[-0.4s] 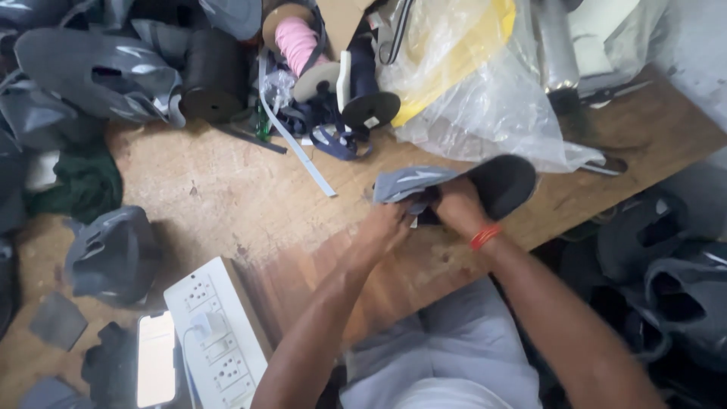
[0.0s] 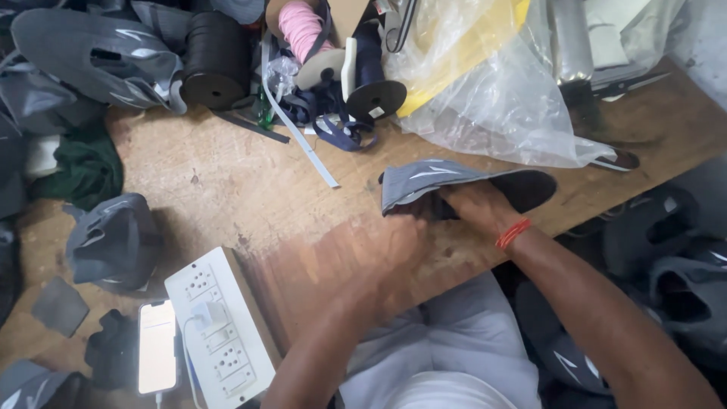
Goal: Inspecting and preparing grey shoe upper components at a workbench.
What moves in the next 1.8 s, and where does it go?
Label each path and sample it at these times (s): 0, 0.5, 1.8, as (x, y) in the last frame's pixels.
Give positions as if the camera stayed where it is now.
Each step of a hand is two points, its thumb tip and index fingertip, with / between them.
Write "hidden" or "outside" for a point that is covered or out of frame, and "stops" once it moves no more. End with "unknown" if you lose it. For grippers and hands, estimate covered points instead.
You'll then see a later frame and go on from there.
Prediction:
grey shoe upper with white logo: (460, 185) (461, 197) (444, 173)
left hand: (426, 239)/(415, 240) (433, 251)/(429, 214) (436, 276)/(431, 251)
right hand: (439, 191)/(437, 178) (457, 212)/(446, 191) (414, 220)/(415, 207)

